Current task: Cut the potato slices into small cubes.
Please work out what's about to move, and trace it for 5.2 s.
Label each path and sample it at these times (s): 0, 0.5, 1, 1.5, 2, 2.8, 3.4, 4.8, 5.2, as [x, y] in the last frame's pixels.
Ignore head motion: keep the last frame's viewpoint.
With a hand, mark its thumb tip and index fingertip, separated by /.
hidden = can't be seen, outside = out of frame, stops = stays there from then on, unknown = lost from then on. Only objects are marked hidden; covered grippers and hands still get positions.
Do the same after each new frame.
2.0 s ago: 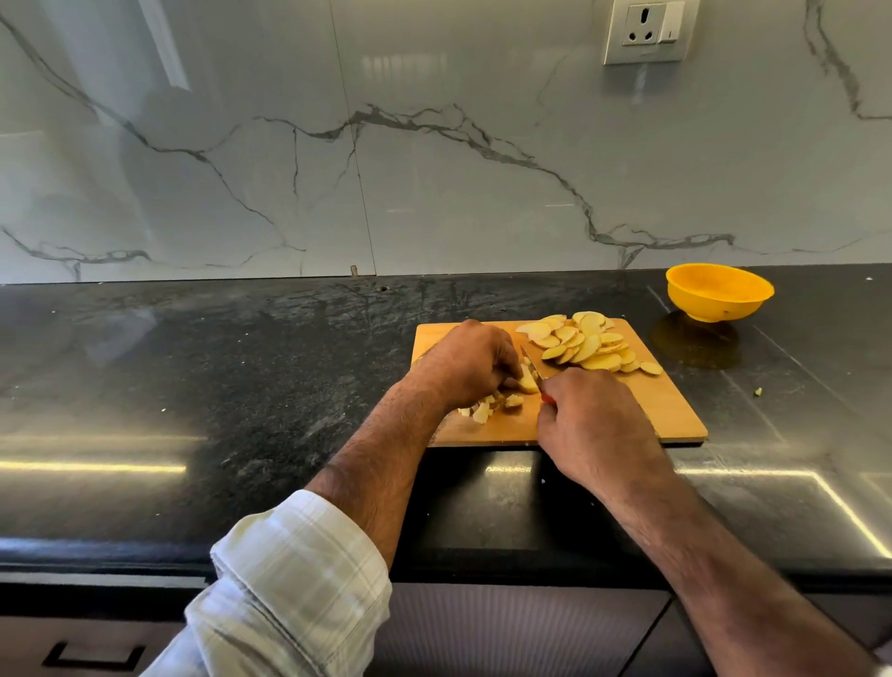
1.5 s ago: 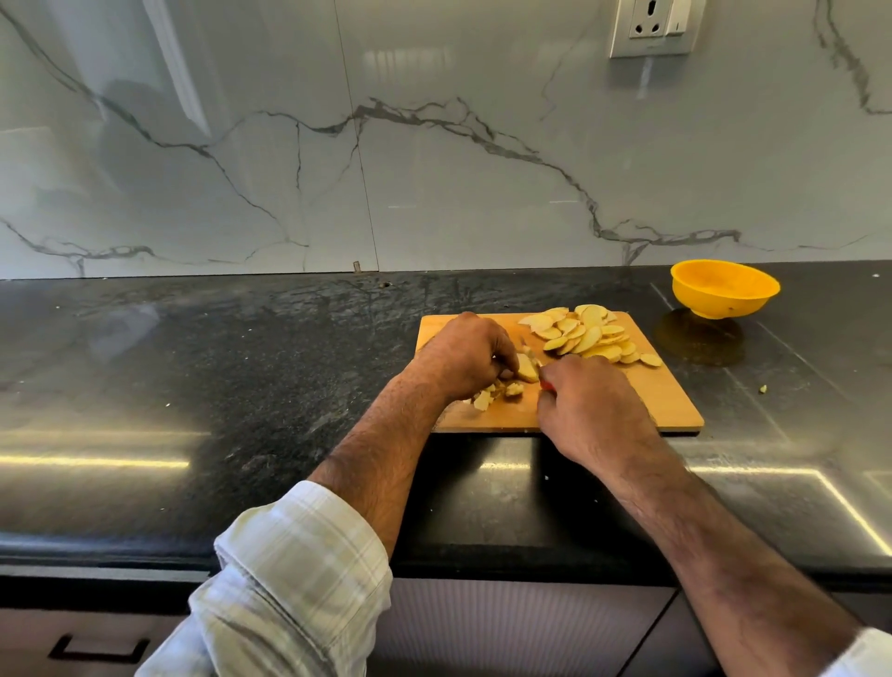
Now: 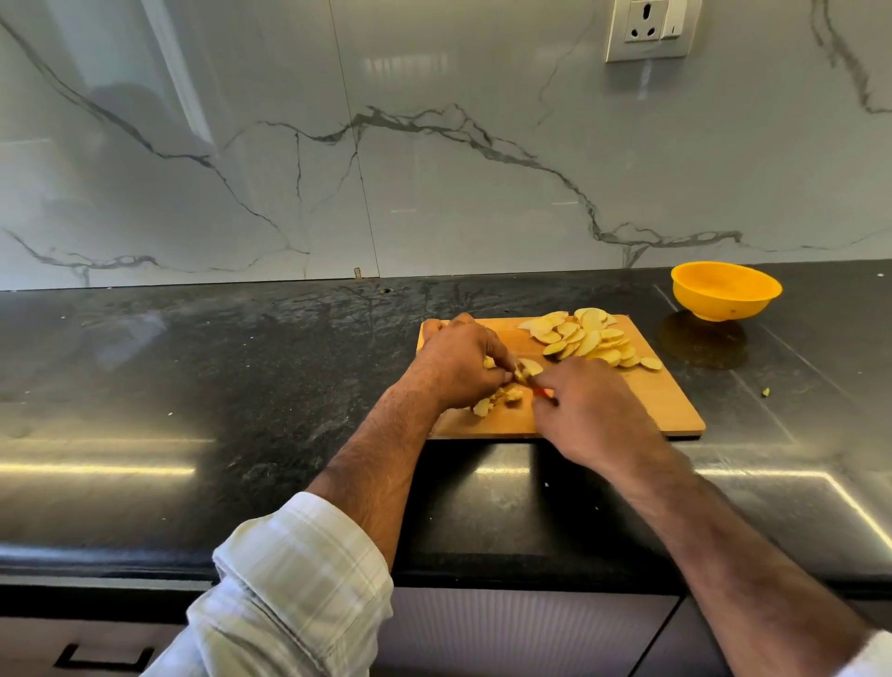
small red-handled knife: [537, 388] [586, 398] [562, 394] [551, 386] [546, 379] [535, 380] [528, 378] [535, 383] [523, 372]
potato slice: [528, 368] [530, 363] [529, 368] [527, 368] [525, 371] [523, 371] [522, 366] [509, 374] [506, 375]
pile of diced potato: [488, 402] [488, 402] [488, 402] [488, 402] [488, 402] [488, 402] [488, 402] [473, 383] [470, 377]
left hand: [512, 371]/[510, 370] [544, 369]/[524, 343] [524, 374]/[522, 354] [520, 376]/[519, 355] [518, 378]/[519, 350] [513, 377]/[516, 354] [509, 377]/[513, 356] [492, 328]/[485, 326] [476, 295]/[475, 313]
right hand: [530, 395]/[530, 391] [586, 404]/[579, 379] [561, 401]/[560, 397] [546, 397]/[549, 399] [536, 395]/[545, 387] [529, 427]/[535, 398] [519, 418]/[529, 393] [528, 390]/[528, 373] [516, 379]/[516, 359]

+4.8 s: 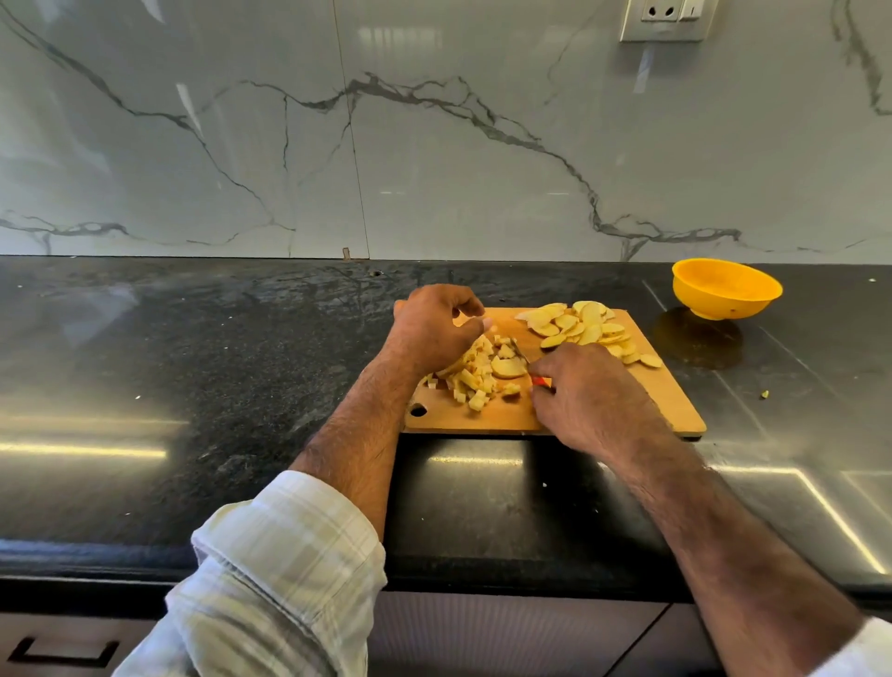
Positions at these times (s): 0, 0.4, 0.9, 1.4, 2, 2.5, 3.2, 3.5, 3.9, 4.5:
small red-handled knife: [534, 377] [522, 365] [554, 371] [544, 376] [524, 398] [515, 396] [518, 396] [532, 375] [529, 386] [527, 363]
left hand: [490, 317]/[482, 315] [475, 282]/[472, 301] [491, 285]/[487, 323] [485, 280]/[473, 306] [483, 361]/[482, 360] [481, 358]/[477, 360] [498, 361]/[477, 360] [501, 302]/[475, 320] [484, 283]/[471, 301] [507, 345]/[487, 300]
right hand: [527, 384]/[527, 366] [515, 372]/[514, 351] [558, 376]/[552, 357] [542, 382]/[541, 361] [522, 404]/[511, 378] [514, 417]/[515, 407] [518, 422]/[512, 404] [542, 384]/[525, 360] [530, 396]/[527, 383] [527, 367]/[526, 346]

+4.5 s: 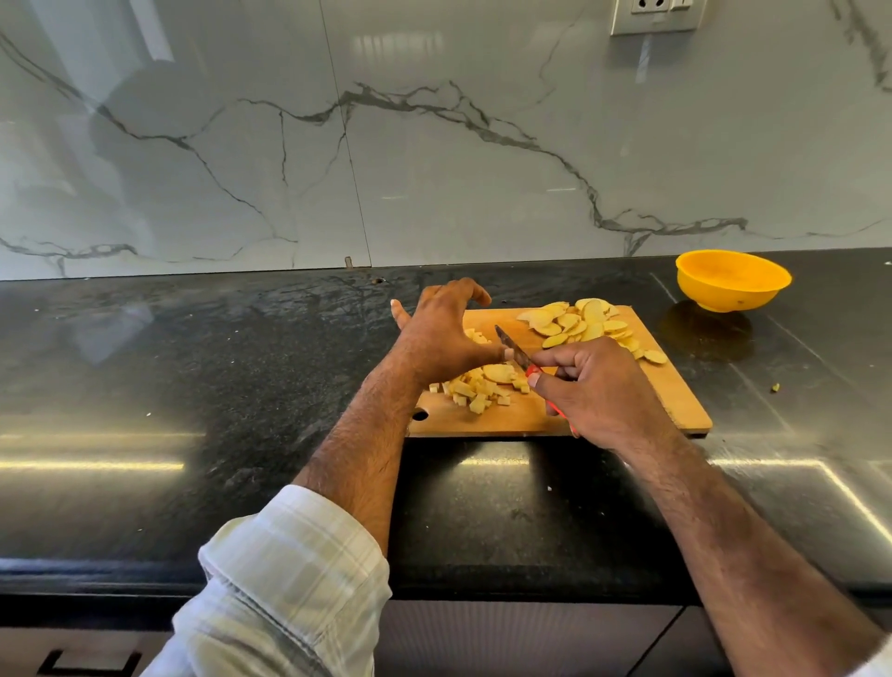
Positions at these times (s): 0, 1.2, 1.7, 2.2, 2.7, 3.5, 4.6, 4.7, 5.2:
small red-handled knife: [528, 366] [596, 343] [592, 350] [592, 351] [586, 392] [570, 391] [527, 359] [528, 361] [523, 365]
potato slice: hidden [519, 313] [538, 316] [547, 312] [539, 341] [538, 356] [528, 355] stops
left hand: [509, 347]/[486, 303] [520, 328]/[526, 303] [526, 326]/[533, 303] [529, 322]/[528, 310] [522, 338]/[537, 329] [527, 347]/[527, 340] [510, 353]/[513, 355] [506, 351]/[507, 354] [501, 349]/[501, 353]
right hand: [528, 370]/[526, 348] [590, 347]/[597, 330] [590, 345]/[588, 330] [590, 348]/[590, 336] [577, 402]/[586, 392] [560, 406]/[565, 392] [520, 404]/[526, 377] [525, 390]/[532, 371] [520, 396]/[523, 380]

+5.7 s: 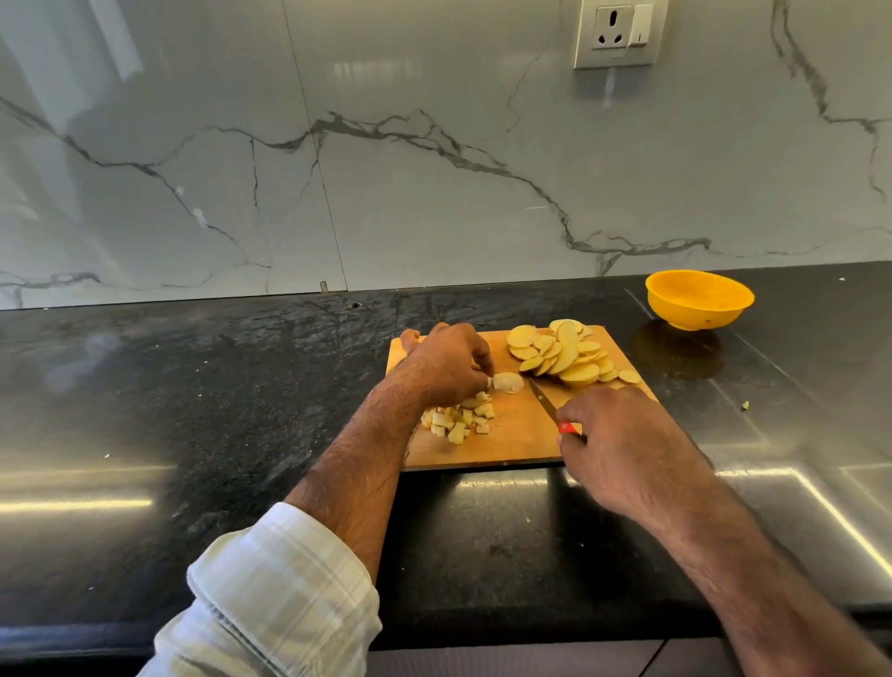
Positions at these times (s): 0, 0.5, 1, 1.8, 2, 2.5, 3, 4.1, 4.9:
small red-handled knife: [557, 420] [566, 419] [556, 422] [553, 432] [545, 420] [514, 398] [533, 420] hidden [552, 375]
pile of diced potato: [457, 416] [457, 416] [457, 416] [457, 416] [457, 416] [457, 416] [457, 416] [430, 397] [457, 411]
left hand: [486, 377]/[489, 376] [494, 379]/[499, 377] [517, 371]/[502, 370] [503, 382]/[493, 378] [503, 386]/[493, 385] [501, 389]/[491, 387] [475, 335]/[469, 336] [410, 277]/[436, 310] [486, 330]/[477, 313]
right hand: [556, 427]/[554, 418] [565, 425]/[556, 397] [554, 432]/[552, 415] [549, 441]/[543, 417] [540, 432]/[537, 417] [513, 436]/[510, 411] [529, 433]/[527, 417] [460, 397]/[462, 388] [555, 379]/[557, 366]

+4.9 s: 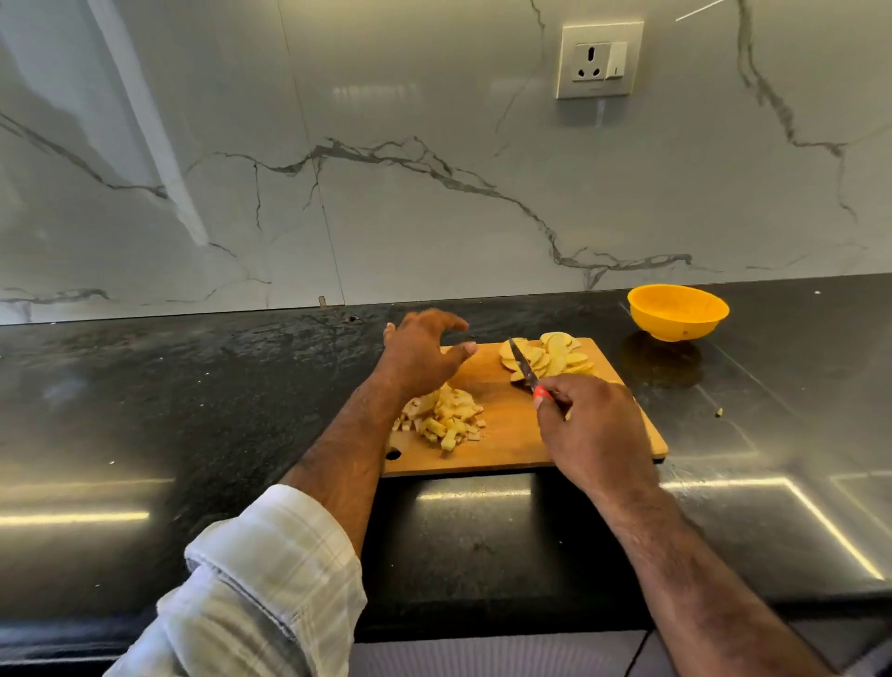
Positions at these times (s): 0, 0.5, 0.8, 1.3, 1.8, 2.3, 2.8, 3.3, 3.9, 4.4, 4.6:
small red-handled knife: [534, 384] [567, 386] [563, 385] [549, 402] [530, 407] [510, 406] [500, 396] [488, 402] [491, 413] [510, 383] [536, 393]
potato slice: [510, 349] [522, 345] [518, 339] [493, 364] [493, 391] [490, 396] [487, 391] [487, 390] [486, 389] [484, 388] [493, 393]
left hand: [474, 341]/[466, 326] [516, 356]/[504, 347] [503, 351]/[501, 345] [472, 356]/[477, 341] [476, 393]/[484, 381] [488, 395]/[489, 386] [483, 392]/[479, 388] [479, 391]/[476, 387] [467, 385]/[468, 386] [478, 376]/[463, 384] [513, 377]/[466, 378]
right hand: [536, 387]/[538, 375] [568, 382]/[568, 373] [565, 382]/[567, 371] [550, 406]/[550, 408] [528, 417]/[533, 415] [508, 425]/[507, 406] [501, 422]/[502, 411] [481, 441]/[485, 420] [487, 426]/[487, 416] [507, 395]/[507, 374] [537, 402]/[538, 378]

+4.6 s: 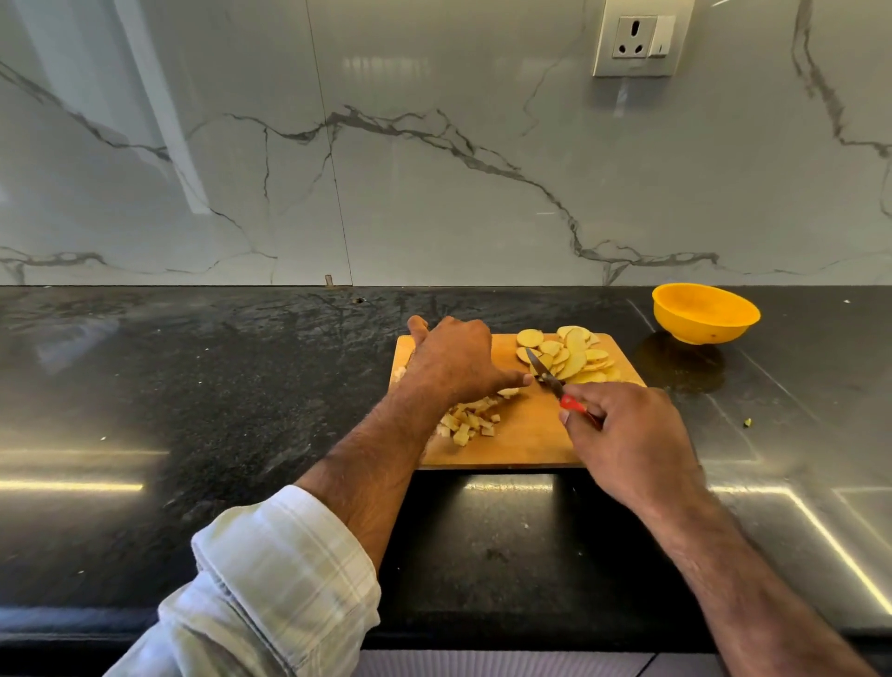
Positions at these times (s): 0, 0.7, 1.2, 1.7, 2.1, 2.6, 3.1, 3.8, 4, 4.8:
small red-handled knife: [559, 392] [563, 411] [559, 417] [552, 408] [531, 408] [528, 418] [524, 424] [572, 430] [555, 425] [508, 390]
potato slice: [511, 388] [514, 387] [523, 392] [521, 392] [523, 392] [519, 391] [519, 391] [516, 392] [516, 392] [476, 382]
pile of diced potato: [467, 419] [467, 419] [467, 419] [467, 419] [467, 419] [467, 419] [467, 419] [467, 419] [467, 419] [446, 403]
left hand: [532, 373]/[481, 370] [501, 395]/[506, 379] [519, 388]/[518, 380] [512, 386]/[503, 377] [510, 391]/[503, 386] [500, 388]/[493, 385] [495, 385]/[488, 385] [498, 356]/[489, 355] [487, 350]/[478, 343] [465, 311]/[449, 332]
right hand: [560, 401]/[562, 376] [561, 416]/[556, 404] [558, 425]/[554, 414] [548, 418]/[544, 396] [527, 438]/[526, 414] [527, 435]/[523, 415] [523, 435]/[520, 418] [569, 441]/[568, 414] [555, 434]/[557, 408] [514, 411]/[506, 393]

